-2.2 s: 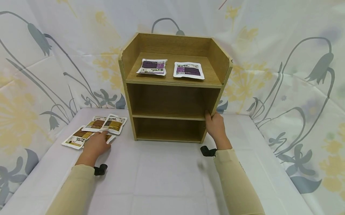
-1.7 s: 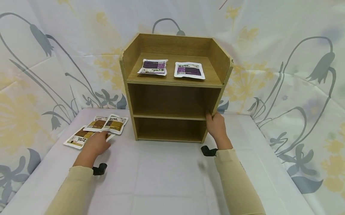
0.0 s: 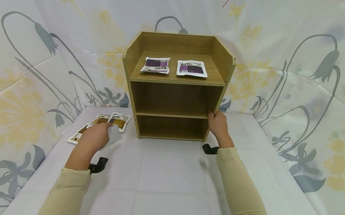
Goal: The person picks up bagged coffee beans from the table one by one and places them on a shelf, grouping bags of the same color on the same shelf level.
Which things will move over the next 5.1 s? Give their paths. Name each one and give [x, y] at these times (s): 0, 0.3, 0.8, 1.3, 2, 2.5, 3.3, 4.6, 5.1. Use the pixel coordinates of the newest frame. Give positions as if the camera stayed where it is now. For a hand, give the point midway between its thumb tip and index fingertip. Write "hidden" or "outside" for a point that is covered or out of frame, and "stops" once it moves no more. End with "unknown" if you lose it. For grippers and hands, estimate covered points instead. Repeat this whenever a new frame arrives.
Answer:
yellow-brown and white coffee bag: [112, 133] [113, 132] [115, 128] [118, 123] [126, 118] [133, 113] [145, 108] [151, 109] [152, 107]
left hand: [112, 129] [113, 127] [114, 122] [116, 119] [123, 114] [128, 110] [140, 105] [154, 114] [156, 112]

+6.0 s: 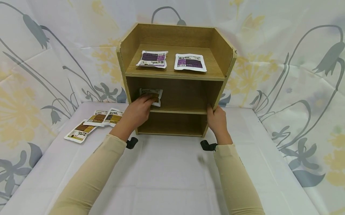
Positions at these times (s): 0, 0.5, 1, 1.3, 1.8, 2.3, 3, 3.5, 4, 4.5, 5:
left hand: [155, 103] [155, 102] [153, 104] [151, 106] [145, 111] [136, 114] [127, 120] [123, 122] [121, 122] stops

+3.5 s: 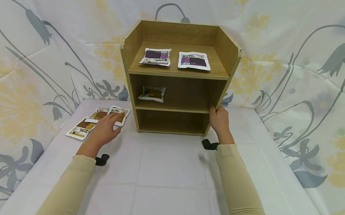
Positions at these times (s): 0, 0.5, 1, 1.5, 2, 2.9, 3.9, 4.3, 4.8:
left hand: [125, 120] [122, 120] [121, 120] [120, 120] [120, 119] [121, 116] [122, 111] [120, 110] [119, 111]

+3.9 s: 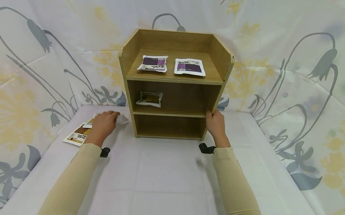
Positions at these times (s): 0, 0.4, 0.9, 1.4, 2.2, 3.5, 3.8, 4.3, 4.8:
yellow-brown and white coffee bag: [119, 119] [118, 119] [116, 120] [115, 122] [118, 126] [143, 123] [149, 121] [160, 117] [168, 115]
left hand: [120, 115] [118, 115] [117, 116] [116, 117] [118, 120] [143, 117] [149, 116] [160, 112] [167, 110]

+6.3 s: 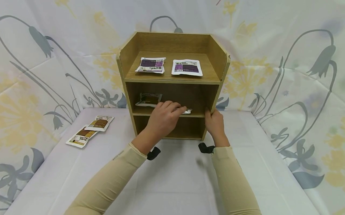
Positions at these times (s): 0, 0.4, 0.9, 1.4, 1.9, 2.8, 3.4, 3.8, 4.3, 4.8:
yellow-brown and white coffee bag: [181, 110] [181, 109] [182, 106] [182, 103] stops
left hand: [184, 110] [186, 113] [188, 113] [188, 110] [189, 108] [180, 114] [164, 119] [154, 122] [140, 125] [126, 128]

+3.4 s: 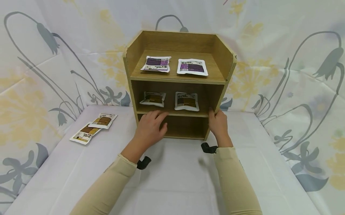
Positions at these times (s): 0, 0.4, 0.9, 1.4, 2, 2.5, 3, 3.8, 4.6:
left hand: [168, 118] [158, 121] [144, 124] [130, 126] [116, 129] [108, 132] [101, 133] [95, 134] [92, 137]

